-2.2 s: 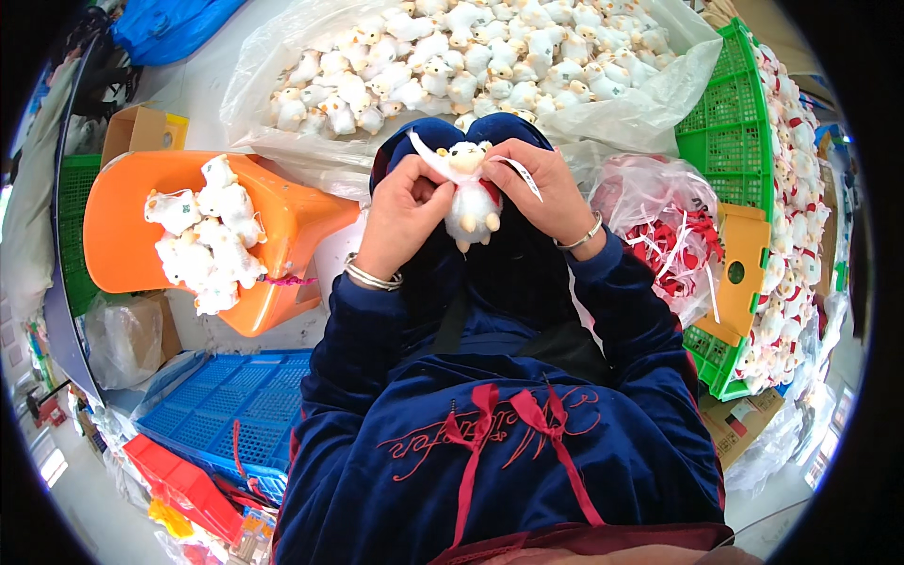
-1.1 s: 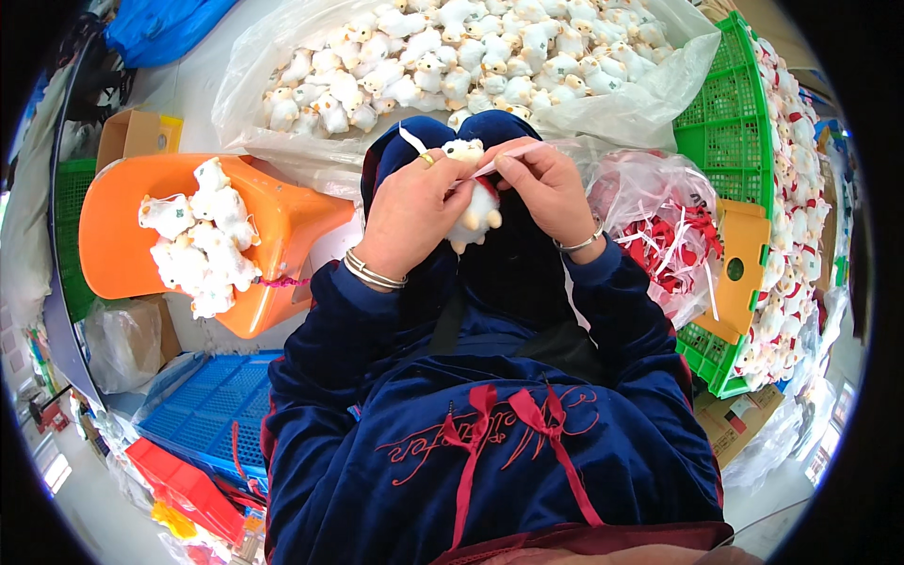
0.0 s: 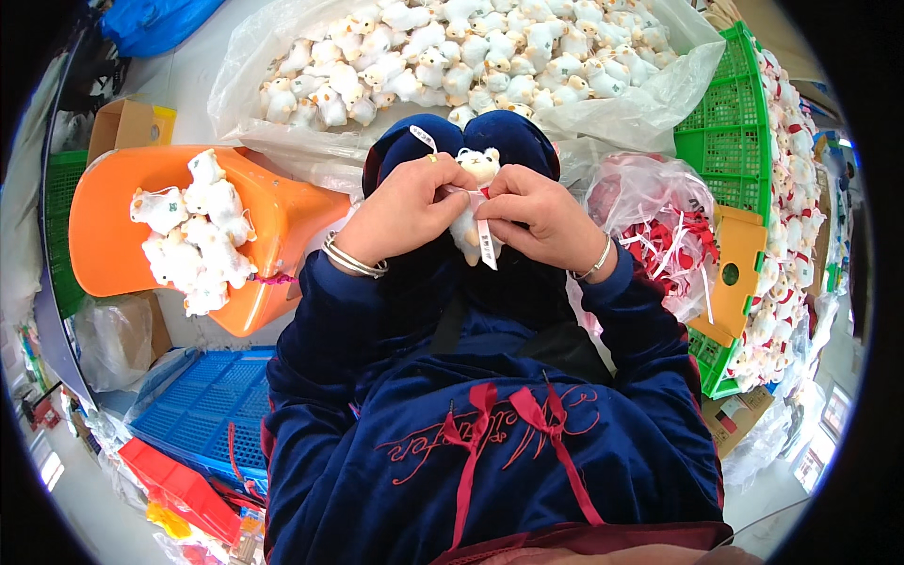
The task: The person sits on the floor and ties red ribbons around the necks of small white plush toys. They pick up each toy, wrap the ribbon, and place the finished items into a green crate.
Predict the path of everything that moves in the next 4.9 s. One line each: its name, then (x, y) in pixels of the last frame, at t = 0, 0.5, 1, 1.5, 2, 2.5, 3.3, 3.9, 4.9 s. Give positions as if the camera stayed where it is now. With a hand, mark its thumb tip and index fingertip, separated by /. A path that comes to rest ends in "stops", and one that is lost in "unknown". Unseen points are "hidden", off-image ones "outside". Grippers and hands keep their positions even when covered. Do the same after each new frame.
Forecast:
left hand: (467, 201)/(465, 191) (471, 191)/(467, 183) (476, 195)/(452, 196) (476, 197)/(447, 196) (473, 189)/(455, 186) (470, 190)/(463, 184) (470, 192)/(468, 184) (448, 216)/(442, 215) (452, 229)/(446, 227)
right hand: (489, 227)/(482, 217) (499, 190)/(490, 180) (492, 189)/(473, 183) (490, 189)/(482, 185) (491, 181)/(489, 175) (495, 173)/(494, 159) (485, 159)/(485, 147) (478, 187)/(507, 183) (484, 203)/(520, 196)

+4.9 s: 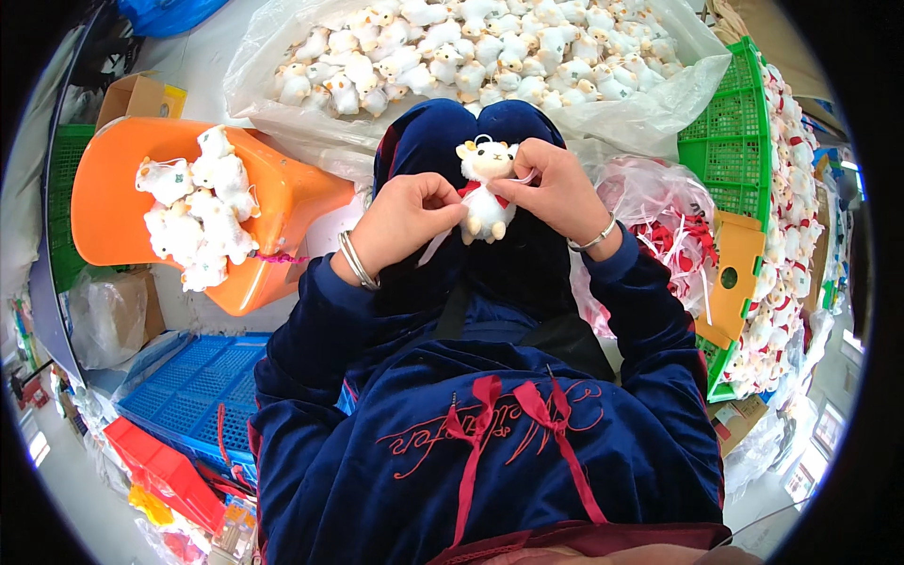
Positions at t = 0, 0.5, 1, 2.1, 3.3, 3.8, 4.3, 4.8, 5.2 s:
small white plush toy: (484, 191) (480, 192) (482, 196) (491, 190) (503, 191) (510, 189) (516, 188) (523, 189) (527, 188)
red and pale pink ribbon: (482, 188) (477, 193) (478, 200) (495, 196) (510, 189) (527, 187) (533, 188) stops
left hand: (463, 212)/(456, 210) (456, 198)/(447, 196) (456, 201)/(453, 218) (486, 203)/(499, 200) (506, 197)/(508, 193) (518, 196)/(518, 191) (524, 198)/(527, 187) (533, 192)/(535, 187) (527, 194)/(526, 192)
right hand: (495, 187)/(530, 183) (485, 196)/(524, 191) (487, 202)/(527, 192) (501, 203)/(500, 190) (517, 193)/(519, 190) (546, 188)/(544, 167) (542, 194)/(542, 187) (542, 187)/(541, 186) (559, 189)/(565, 185)

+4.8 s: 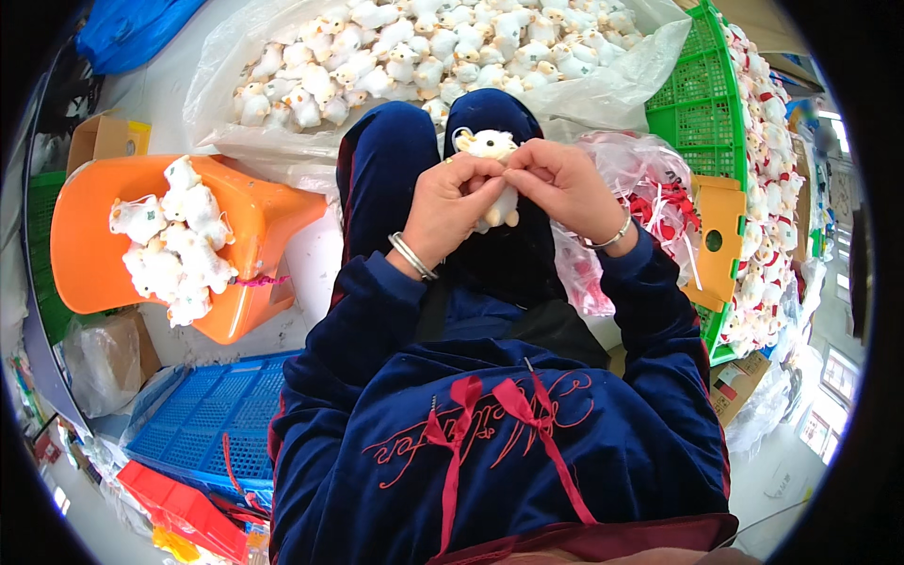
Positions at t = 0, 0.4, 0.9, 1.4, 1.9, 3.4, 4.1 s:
small white plush toy: (493, 181) (497, 179) (489, 183) (499, 184) (508, 187) (515, 179) (516, 172)
red and pale pink ribbon: (504, 174) (510, 178) (505, 178) (513, 185) (524, 200) (525, 178) (528, 162)
left hand: (504, 182)/(505, 177) (498, 185)/(497, 183) (488, 190)/(486, 190) (499, 196)/(495, 195) (511, 191)/(510, 187) (528, 198)/(524, 194) (532, 179)/(523, 176)
right hand: (512, 176)/(511, 175) (531, 176)/(536, 171) (620, 127)/(607, 132) (536, 163)/(527, 177) (534, 237)/(526, 228) (533, 177)/(537, 177) (537, 164)/(539, 163)

